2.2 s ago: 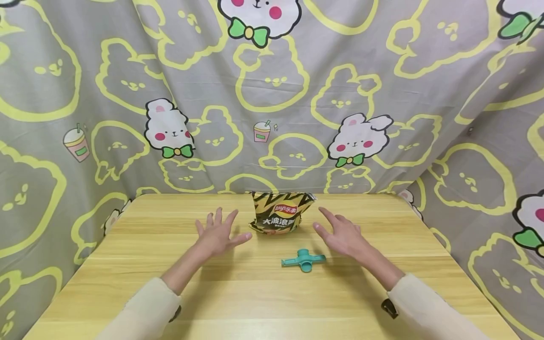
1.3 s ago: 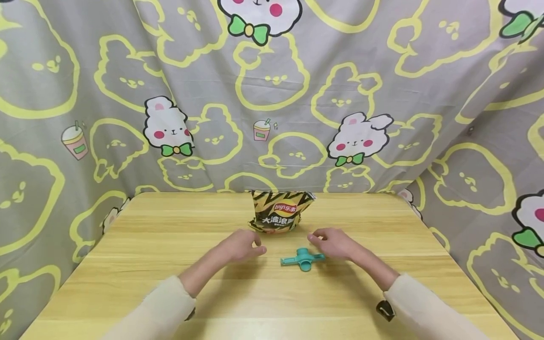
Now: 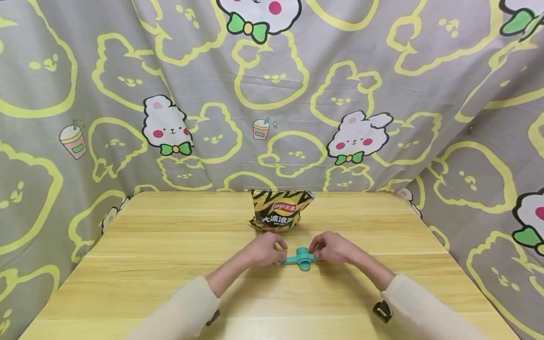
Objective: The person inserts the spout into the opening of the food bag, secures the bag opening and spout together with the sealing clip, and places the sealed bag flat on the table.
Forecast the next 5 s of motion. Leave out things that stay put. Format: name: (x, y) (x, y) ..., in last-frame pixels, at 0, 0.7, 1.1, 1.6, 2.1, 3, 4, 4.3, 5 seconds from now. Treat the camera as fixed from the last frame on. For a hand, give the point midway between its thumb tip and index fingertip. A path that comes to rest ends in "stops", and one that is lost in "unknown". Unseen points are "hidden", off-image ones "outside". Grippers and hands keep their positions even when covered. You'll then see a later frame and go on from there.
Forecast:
teal capped spout: (303, 258) (301, 258) (298, 252) (296, 247) stops
teal sealing clip: (297, 260) (294, 260) (293, 252) (291, 247) (290, 244) (294, 247) (293, 250) stops
left hand: (287, 257) (283, 262) (284, 257) (282, 248) (281, 244) (281, 241) (276, 245) stops
right hand: (314, 258) (311, 260) (309, 253) (306, 249) (303, 247) (294, 239) (294, 246) stops

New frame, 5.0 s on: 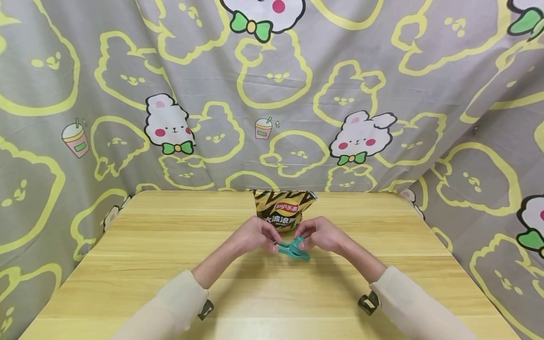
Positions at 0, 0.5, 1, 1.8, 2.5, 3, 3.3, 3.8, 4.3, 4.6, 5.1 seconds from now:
teal capped spout: (298, 246) (302, 244) (305, 243) (305, 243) (306, 241) (306, 238) (306, 235) (311, 218) (322, 197) (323, 191) (318, 194)
left hand: (279, 249) (274, 254) (275, 257) (280, 237) (295, 191) (297, 186) (293, 191) stops
right hand: (299, 246) (304, 242) (307, 243) (307, 242) (307, 239) (307, 236) (307, 232) (312, 215) (324, 194) (326, 188) (321, 191)

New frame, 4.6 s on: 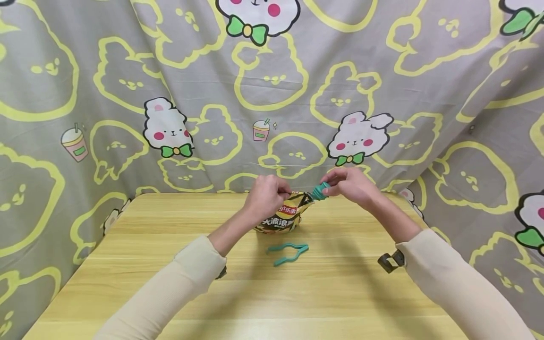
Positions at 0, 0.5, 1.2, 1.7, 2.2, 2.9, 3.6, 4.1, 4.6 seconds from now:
right hand: (323, 189) (318, 191) (317, 194) stops

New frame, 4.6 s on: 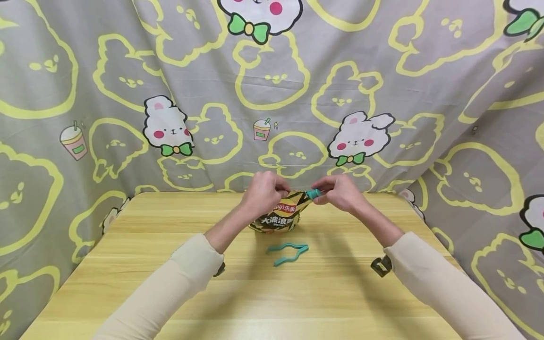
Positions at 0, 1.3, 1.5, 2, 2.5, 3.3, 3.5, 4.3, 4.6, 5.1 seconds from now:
teal sealing clip: (290, 253) (290, 253) (290, 253) (290, 253) (290, 252) (288, 252) (289, 252) (312, 230) (323, 222) (332, 210)
right hand: (314, 196) (317, 230) (313, 237) (304, 251) (301, 256) (301, 258) (302, 257) (325, 237) (335, 228) (343, 218)

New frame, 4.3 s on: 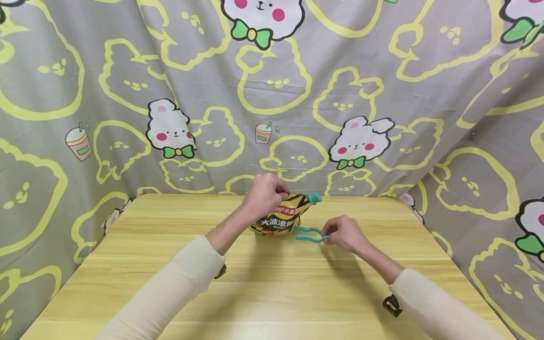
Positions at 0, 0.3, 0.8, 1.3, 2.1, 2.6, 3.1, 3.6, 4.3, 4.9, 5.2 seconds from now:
teal sealing clip: (312, 234) (323, 226) (332, 214) (327, 211) (311, 203) (306, 200) stops
right hand: (325, 241) (335, 233) (344, 222) (339, 220) (323, 215) (319, 213) (319, 212) (319, 211) (318, 209) stops

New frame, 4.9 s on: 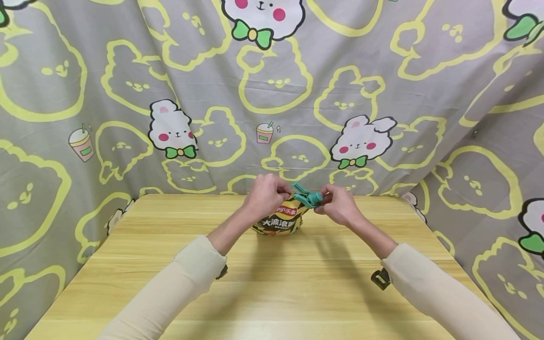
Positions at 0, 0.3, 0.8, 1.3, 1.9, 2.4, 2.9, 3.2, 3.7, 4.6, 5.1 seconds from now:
left hand: (291, 196) (290, 196) (290, 195) (291, 196) (305, 195) stops
right hand: (318, 206) (316, 205) (316, 206) (317, 207) (317, 209) (316, 209) (316, 208) (313, 209) (306, 206) stops

